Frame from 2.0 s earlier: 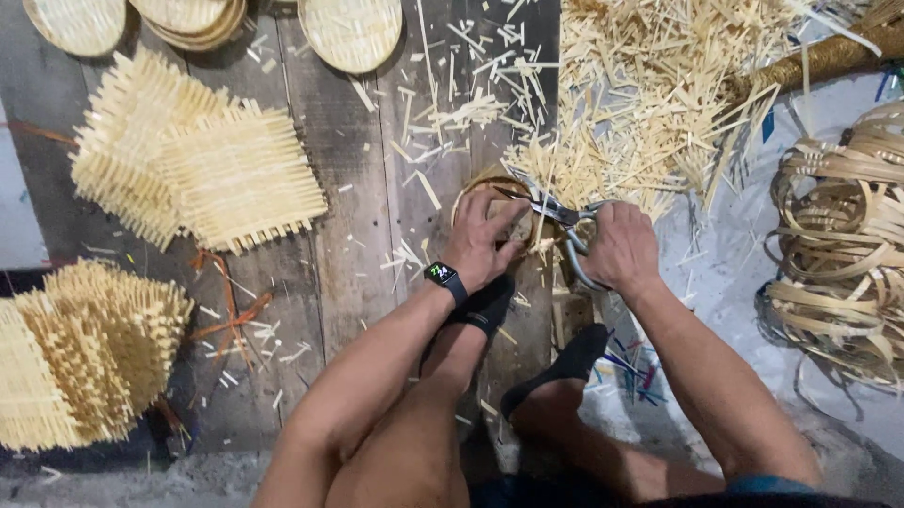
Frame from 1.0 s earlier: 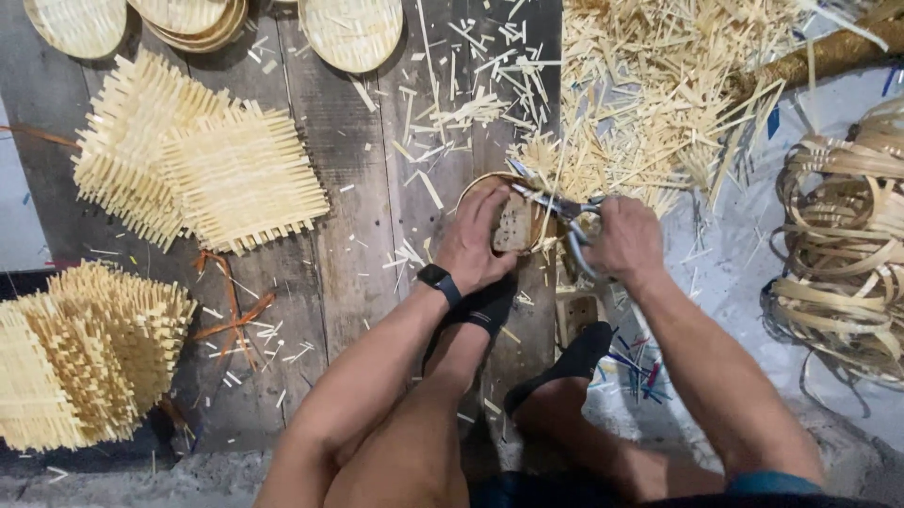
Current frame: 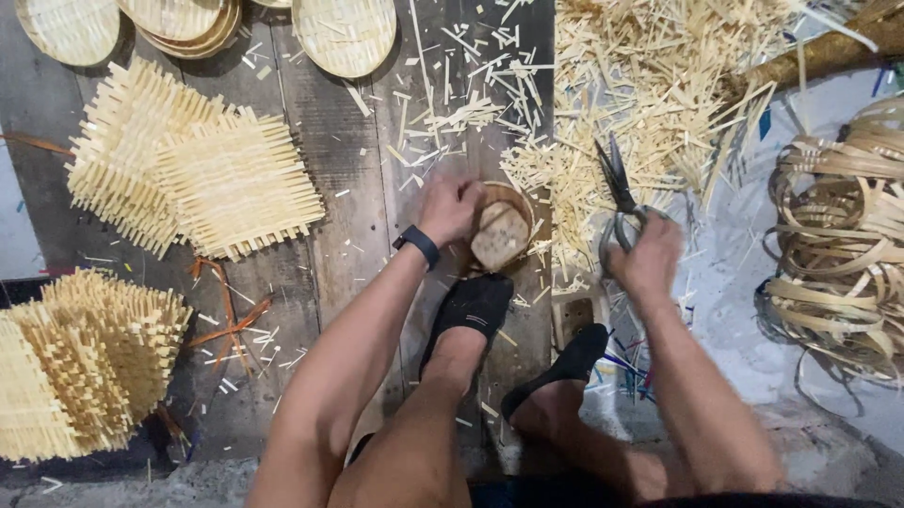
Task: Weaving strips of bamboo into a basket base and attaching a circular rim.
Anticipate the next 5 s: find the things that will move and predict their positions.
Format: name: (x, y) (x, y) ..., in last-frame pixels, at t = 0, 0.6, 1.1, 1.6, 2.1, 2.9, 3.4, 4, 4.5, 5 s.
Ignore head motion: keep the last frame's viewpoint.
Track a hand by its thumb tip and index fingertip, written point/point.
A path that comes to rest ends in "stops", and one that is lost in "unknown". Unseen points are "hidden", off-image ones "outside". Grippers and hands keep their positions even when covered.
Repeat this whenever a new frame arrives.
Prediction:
round wooden mould with block base: (499, 233) (489, 233) (477, 240) (478, 269) (505, 282) (443, 246) (441, 248) hidden hidden hidden
small round woven bamboo tray: (494, 223) (486, 232) (474, 237) (474, 234) (393, 132) hidden hidden hidden hidden hidden
woven bamboo basket base: (240, 183) (240, 183) (240, 183) (240, 183) (240, 183) (240, 183) (196, 177) (437, 241) stops
left hand: (474, 187)/(473, 180) (461, 201)/(463, 197) (443, 240)/(450, 247) (460, 231)/(463, 219) (316, 80)/(351, 91) (352, 225)/(325, 189) (243, 226)/(236, 209) (391, 249)/(375, 237) (368, 253)/(354, 232) (307, 245)/(298, 234)
right hand: (601, 245)/(638, 219) (525, 234)/(520, 236) (513, 242)/(510, 246) (481, 254)/(479, 251) (531, 270)/(507, 265) (485, 256)/(479, 240) (496, 255)/(496, 243) (474, 252)/(483, 240) (687, 248)/(696, 237) outside/(864, 314)

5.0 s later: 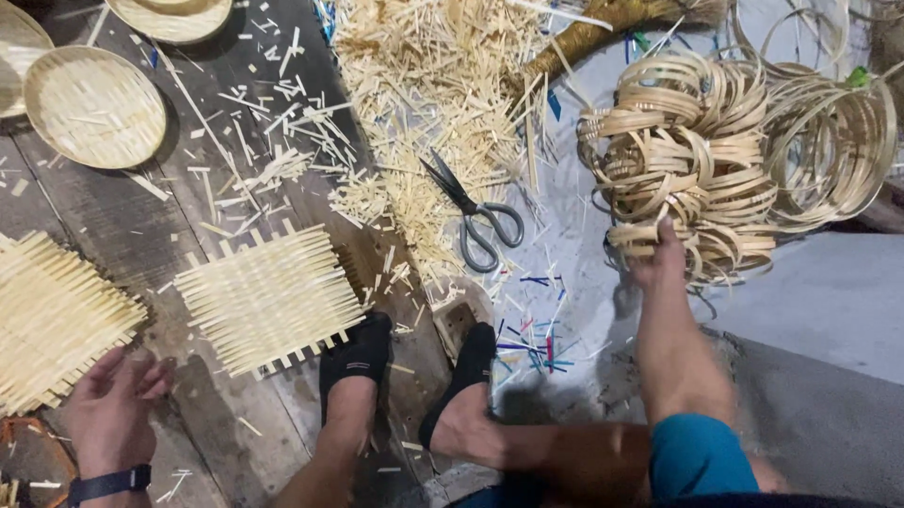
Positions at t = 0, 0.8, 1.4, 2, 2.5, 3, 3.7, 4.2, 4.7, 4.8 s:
thin bamboo rim hoop: hidden hidden hidden (605, 236) (615, 247) (353, 312) (338, 409) (324, 349) (292, 347) (286, 337)
bunch of thin bamboo hoops: (653, 240) (572, 272) (582, 267) (566, 260) (540, 275) stops
left hand: (136, 360)/(122, 353) (121, 361)/(108, 357) (99, 380)/(86, 379) (87, 386)/(66, 381) (64, 391)/(39, 388) (262, 300)/(298, 295) (244, 298)/(308, 356) (253, 312)/(274, 330) (223, 311)/(234, 330) (210, 321)/(215, 327)
right hand: (671, 219)/(648, 220) (557, 272)/(563, 264) (554, 270)/(560, 266) (570, 259)/(579, 245) (573, 262)/(574, 255) (402, 286)/(390, 269) (306, 356)/(313, 344) (356, 285)/(353, 312) (334, 299)/(337, 306) (330, 303)/(333, 293)

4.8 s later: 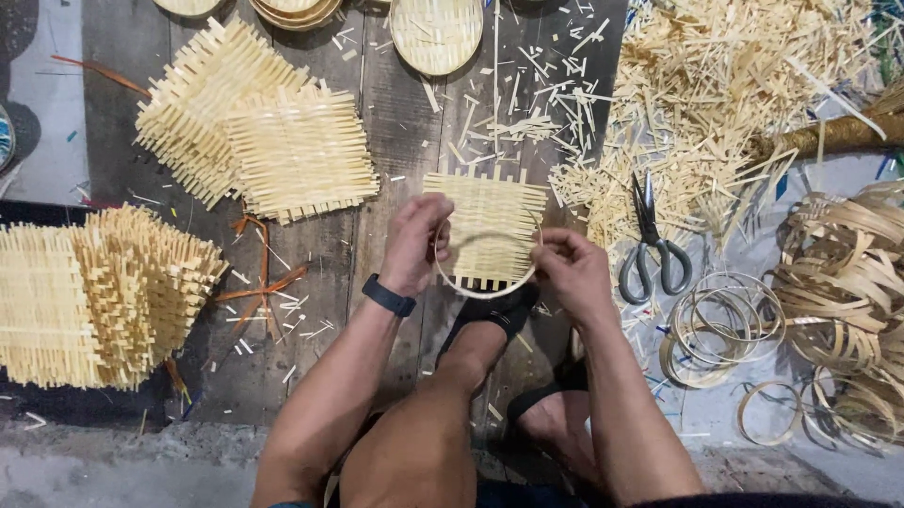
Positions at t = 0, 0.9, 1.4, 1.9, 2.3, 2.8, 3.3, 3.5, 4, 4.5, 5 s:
woven bamboo basket base: (484, 227) (484, 227) (484, 227) (494, 223) (494, 225) (494, 230) (492, 243) (492, 250) (472, 254) (470, 236) (521, 199)
thin bamboo rim hoop: (487, 254) (479, 230) (482, 227) (487, 226) (486, 228) (486, 231) (488, 245) (487, 250) (472, 255) (470, 236) (520, 198)
left hand: (448, 207)/(448, 214) (435, 222)/(428, 214) (440, 225)/(432, 216) (498, 185)/(497, 185) (501, 185)/(493, 185) (502, 189)/(497, 187) (502, 191)/(490, 195) (502, 197)/(486, 202) (471, 198)/(463, 191) (442, 201)/(436, 203) (516, 239)/(526, 231)
right hand: (534, 248)/(537, 241) (524, 227)/(529, 223) (523, 228)/(529, 225) (519, 227)/(523, 225) (516, 228)/(525, 225) (507, 265)/(493, 282) (492, 272)/(472, 271) (512, 262)/(511, 266) (500, 200)/(507, 211) (493, 183)/(499, 190) (816, 267)/(810, 275)

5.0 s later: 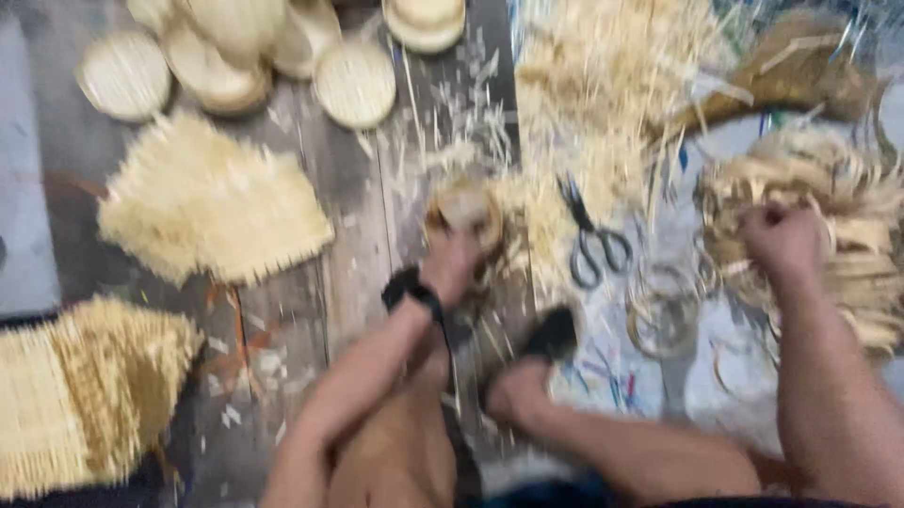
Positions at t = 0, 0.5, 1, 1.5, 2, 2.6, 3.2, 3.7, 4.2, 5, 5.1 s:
large grey-handled scissors: (590, 233) (581, 229) (627, 233) (557, 268) (577, 271) (560, 245) (570, 247) (553, 251) (552, 246) (572, 249) (561, 248)
round wooden mould with block base: (463, 219) (468, 219) (493, 238) (495, 246) (492, 242) (495, 248) (490, 243) (485, 247) stops
woven bamboo basket base: (463, 222) (464, 220) (490, 241) (492, 247) (489, 245) (491, 249) (485, 243) stops
thin bamboo rim hoop: (463, 222) (464, 218) (490, 239) (493, 247) (489, 245) (492, 249) (487, 241) stops
left hand: (470, 257)/(477, 249) (478, 240)/(486, 198) (478, 267)/(490, 221) (469, 273)/(488, 214) (493, 275)/(494, 219) (473, 273)/(499, 218) (495, 269)/(483, 215) (495, 274)/(491, 221) (488, 282)/(500, 233) (487, 282)/(491, 227) (484, 284)/(498, 232)
right hand: (736, 215)/(736, 223) (586, 292)/(602, 257) (604, 277)/(621, 283) (538, 281)/(547, 303) (561, 297)/(587, 288) (554, 268)/(576, 252) (567, 268)/(578, 259) (558, 270)/(571, 261) (546, 270)/(571, 253) (569, 268)/(583, 259) (560, 270)/(578, 252)

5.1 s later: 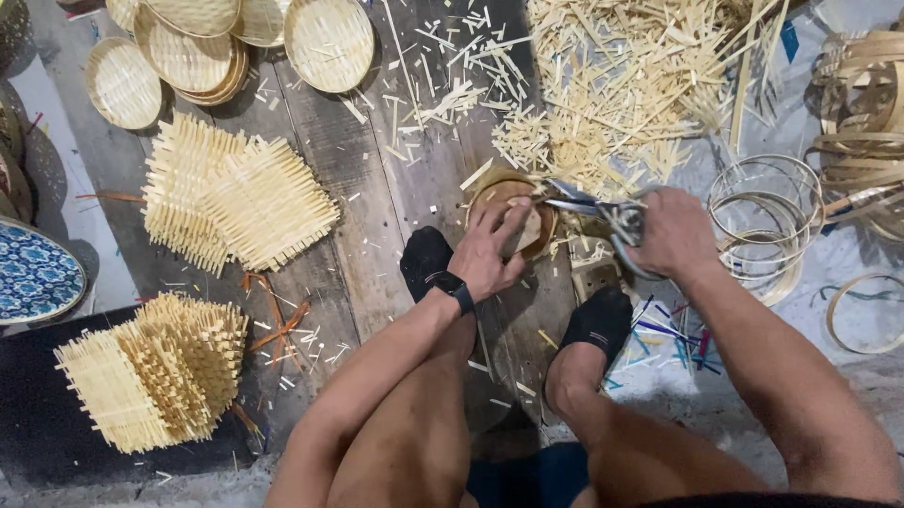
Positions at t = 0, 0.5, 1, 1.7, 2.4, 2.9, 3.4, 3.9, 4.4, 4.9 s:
large grey-handled scissors: (605, 212) (591, 211) (579, 206) (598, 214) (611, 206) (580, 214) (649, 172) (640, 174) stops
round wooden mould with block base: (513, 219) (511, 220) (510, 222) (511, 224) (510, 222) (508, 223) (505, 224) (520, 253) (517, 242) (514, 241)
woven bamboo basket base: (510, 216) (507, 219) (507, 223) (504, 223) (504, 222) (504, 223) (505, 221) (515, 247) stops
thin bamboo rim hoop: (510, 216) (507, 219) (507, 223) (504, 223) (504, 222) (504, 223) (505, 221) (516, 244) stops
left hand: (515, 258)/(525, 198) (513, 249)/(541, 215) (519, 254)/(542, 223) (521, 269)/(503, 202) (502, 250)/(500, 198) (517, 262)/(531, 215) (471, 184)/(455, 169) (507, 211)/(510, 198) (483, 246)/(489, 249) (484, 255)/(490, 254)
right hand: (617, 232)/(643, 208) (596, 228)/(635, 210) (593, 228)/(625, 201) (624, 224)/(636, 211) (613, 228)/(642, 218) (593, 239)/(627, 209) (624, 209)/(683, 193) (550, 225)/(553, 223) (555, 248)/(548, 253) (546, 252)/(545, 264)

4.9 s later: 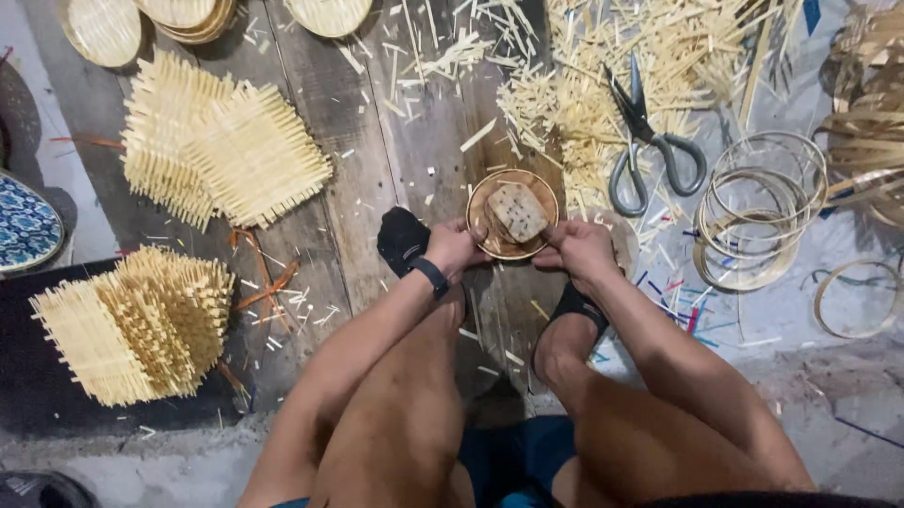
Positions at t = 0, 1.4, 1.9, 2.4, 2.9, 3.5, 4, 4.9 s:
round wooden mould with block base: (516, 213) (552, 285) (504, 253) (485, 264) (468, 216) stops
woven bamboo basket base: (513, 214) outside hidden hidden hidden hidden hidden hidden
square woven bamboo mat: (258, 155) (258, 155) (258, 155) (258, 155) (264, 181) (258, 170) (258, 170) (248, 153)
thin bamboo rim hoop: (513, 214) outside hidden hidden hidden hidden hidden hidden
left hand: (483, 228)/(488, 228) outside (494, 219)/(501, 212) (399, 205)/(383, 192) (239, 201)/(235, 201) (310, 257)/(298, 254) (355, 306)/(352, 304) (272, 194)/(265, 191)
right hand: (547, 226)/(545, 239) (591, 244)/(573, 250) (560, 216)/(525, 219) (532, 244)/(536, 224) (530, 240)/(535, 232) (513, 253)/(518, 264) (458, 315)/(466, 316) (506, 287)/(501, 282)

